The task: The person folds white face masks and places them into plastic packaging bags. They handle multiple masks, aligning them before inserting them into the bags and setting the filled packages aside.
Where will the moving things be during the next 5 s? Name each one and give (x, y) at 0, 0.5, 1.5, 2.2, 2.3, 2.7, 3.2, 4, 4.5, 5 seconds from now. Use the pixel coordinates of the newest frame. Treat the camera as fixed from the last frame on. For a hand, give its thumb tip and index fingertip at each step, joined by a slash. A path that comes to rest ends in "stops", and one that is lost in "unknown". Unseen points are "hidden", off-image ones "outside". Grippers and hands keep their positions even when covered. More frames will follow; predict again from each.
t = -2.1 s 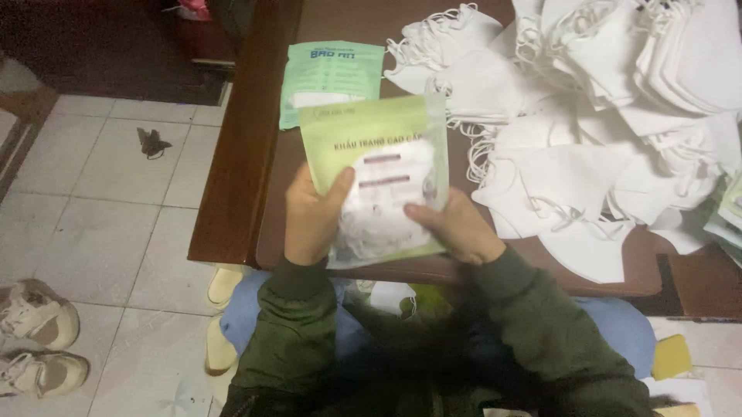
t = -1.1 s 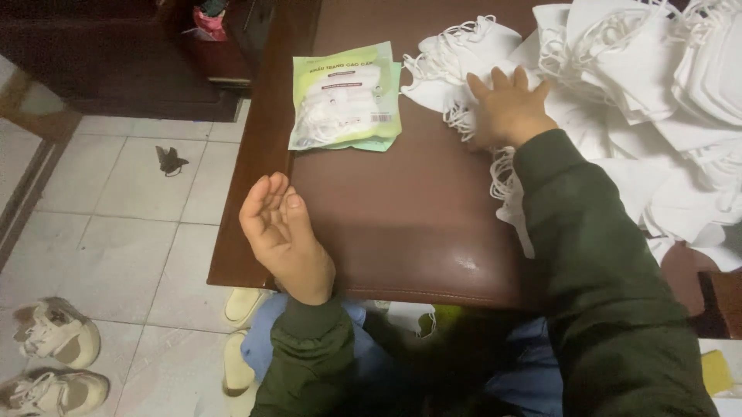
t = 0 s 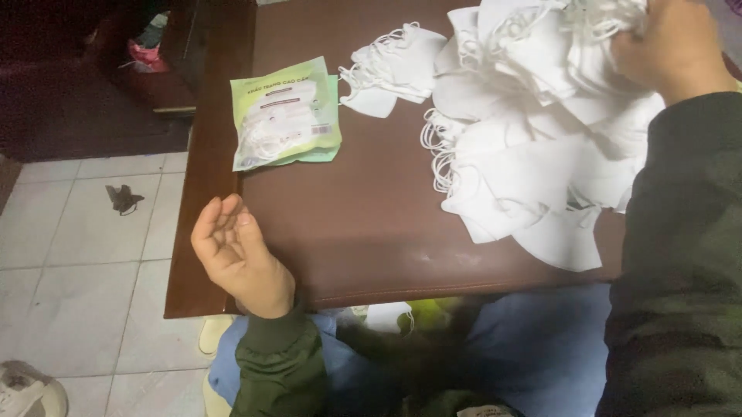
small bunch of white masks: (392, 67) (392, 67) (397, 30) outside outside (716, 92) stops
thick stack of folded white masks: (611, 35) (605, 29) (614, 51) stops
aligned stack of white masks: (499, 197) (499, 197) (499, 197) (499, 197) (499, 197) (499, 197) (495, 197) (430, 178) (421, 171) (414, 179)
left hand: (241, 218)/(215, 205) (243, 218)/(219, 206) (257, 211)/(245, 199) (304, 213)/(302, 206) (311, 212)/(310, 205) (320, 211)/(320, 203) (462, 165)/(461, 156) (427, 163)/(402, 143) (395, 162)/(386, 161) (394, 169)/(394, 163)
right hand: (643, 37)/(647, 41) (585, 20)/outside (415, 59)/(405, 17) outside outside outside (553, 176)/(559, 149) (518, 197)/(536, 169) (495, 198)/(510, 169) (540, 168)/(536, 166)

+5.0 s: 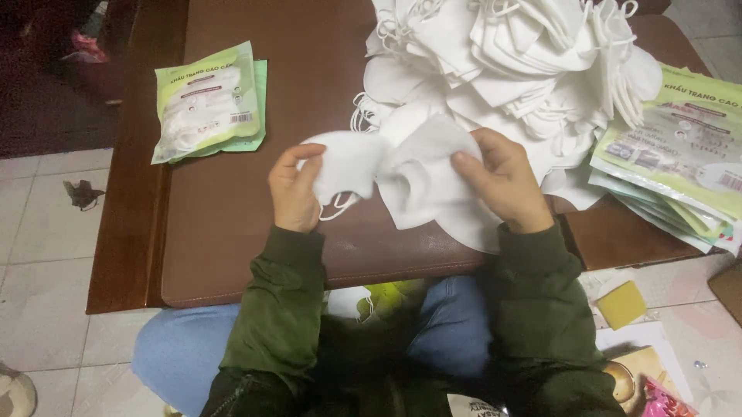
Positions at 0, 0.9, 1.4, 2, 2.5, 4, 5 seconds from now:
aligned stack of white masks: (342, 166) (336, 162) (338, 164) (342, 167) (366, 188) (378, 192) (353, 164)
single folded white mask: (473, 228) (473, 228) (473, 228) (495, 210) (377, 174) hidden hidden
left hand: (318, 155)/(317, 150) (316, 154)/(312, 141) (319, 155)/(316, 142) (325, 160)/(324, 150) (303, 152)/(379, 164) (355, 178)/(355, 162) (332, 165)/(333, 151)
right hand: (450, 151)/(449, 149) (429, 208)/(423, 186) (443, 219)/(437, 185) (512, 203)/(529, 189) (360, 213)/(367, 217) (432, 171)/(427, 141) (461, 158)/(463, 148)

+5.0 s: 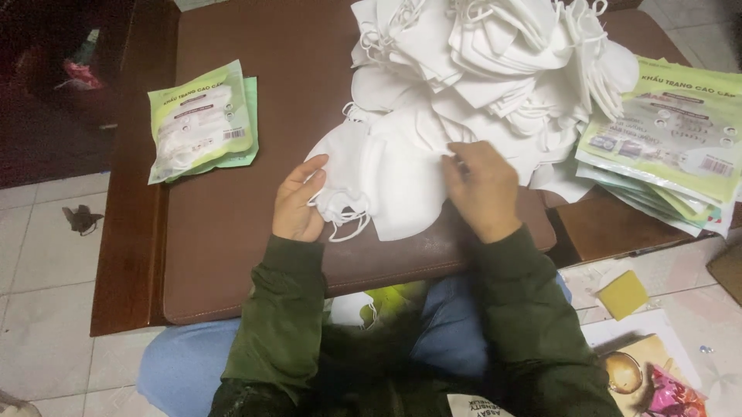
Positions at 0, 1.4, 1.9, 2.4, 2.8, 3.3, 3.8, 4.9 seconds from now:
aligned stack of white masks: (344, 171) (351, 179) (358, 189) (368, 204) (370, 207) (374, 205) (379, 206) (373, 216)
left hand: (324, 173)/(324, 160) (329, 175)/(330, 162) (327, 170)/(337, 164) (339, 177)/(357, 174) (345, 183)/(356, 180) (346, 180)/(349, 168) (366, 197)/(368, 183) (358, 187)/(361, 184)

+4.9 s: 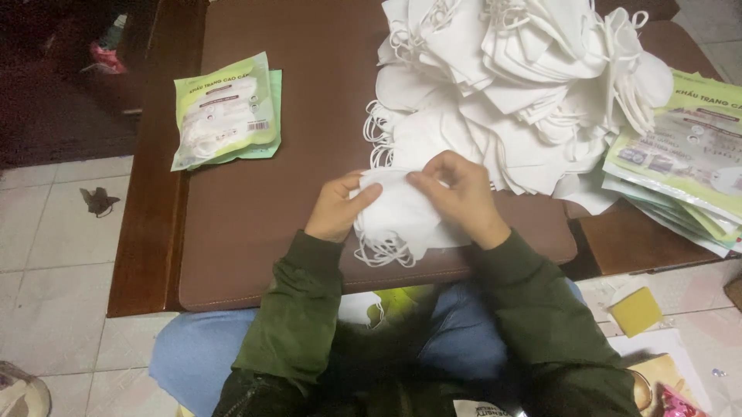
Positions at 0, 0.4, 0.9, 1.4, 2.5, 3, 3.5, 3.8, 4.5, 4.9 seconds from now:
aligned stack of white masks: (394, 214) (377, 189) (377, 192) (386, 198) (386, 204) (390, 194) stops
left hand: (381, 185)/(384, 182) (350, 162)/(355, 160) (360, 174)/(358, 156) (368, 177)/(345, 136) (328, 152)/(379, 168) (364, 174)/(364, 166) (357, 171)/(360, 165) (353, 171)/(356, 169) (370, 181)/(373, 175) (371, 182)/(375, 177)
right hand: (415, 172)/(426, 172) (444, 179)/(463, 154) (469, 167)/(470, 161) (488, 123)/(487, 118) (443, 179)/(428, 174) (415, 183)/(427, 151) (433, 166)/(437, 159) (450, 160)/(453, 163) (569, 39)/(572, 21) (558, 26)/(570, 12)

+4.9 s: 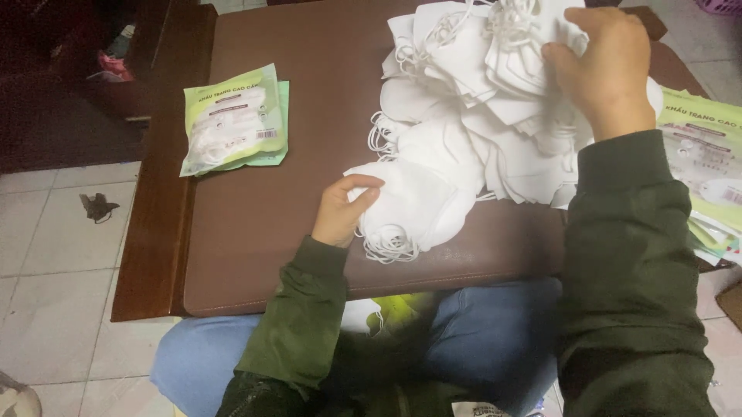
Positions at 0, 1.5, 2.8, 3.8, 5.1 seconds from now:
aligned stack of white masks: (397, 206) (395, 209) (389, 210) (390, 202) (368, 211)
left hand: (377, 190)/(381, 185) (356, 168)/(374, 178) (366, 174)/(375, 173) (362, 183)/(358, 171) (325, 192)/(356, 164)
right hand: (556, 45)/(567, 32) (464, 175)/(463, 165) (457, 178)/(459, 165) (448, 180)/(436, 161) (370, 228)/(380, 187)

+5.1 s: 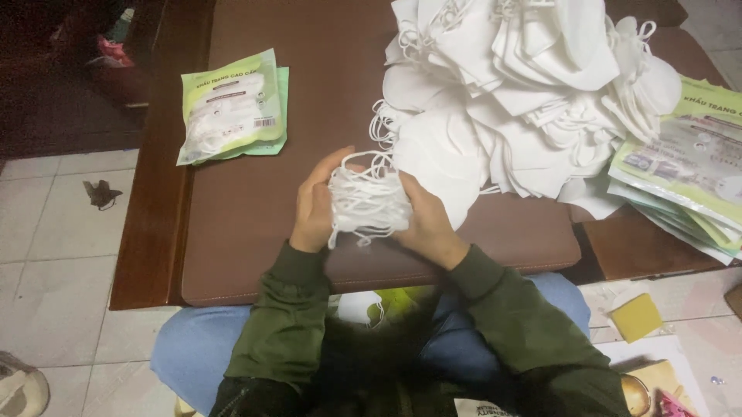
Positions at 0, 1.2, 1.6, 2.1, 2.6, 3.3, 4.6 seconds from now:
aligned stack of white masks: (369, 200) (410, 153) (407, 139) (408, 142) (417, 141) (412, 145) (412, 147)
left hand: (325, 181)/(358, 152) (407, 146)/(401, 125) (395, 130)/(394, 118) (394, 130)/(400, 117) (418, 133)/(420, 107) (407, 135)/(409, 111) (407, 133)/(405, 119)
right hand: (371, 219)/(383, 176) (442, 162)/(451, 129) (439, 159)/(438, 140) (448, 154)/(476, 109) (442, 156)/(448, 135) (452, 156)/(451, 131) (441, 163)/(446, 134)

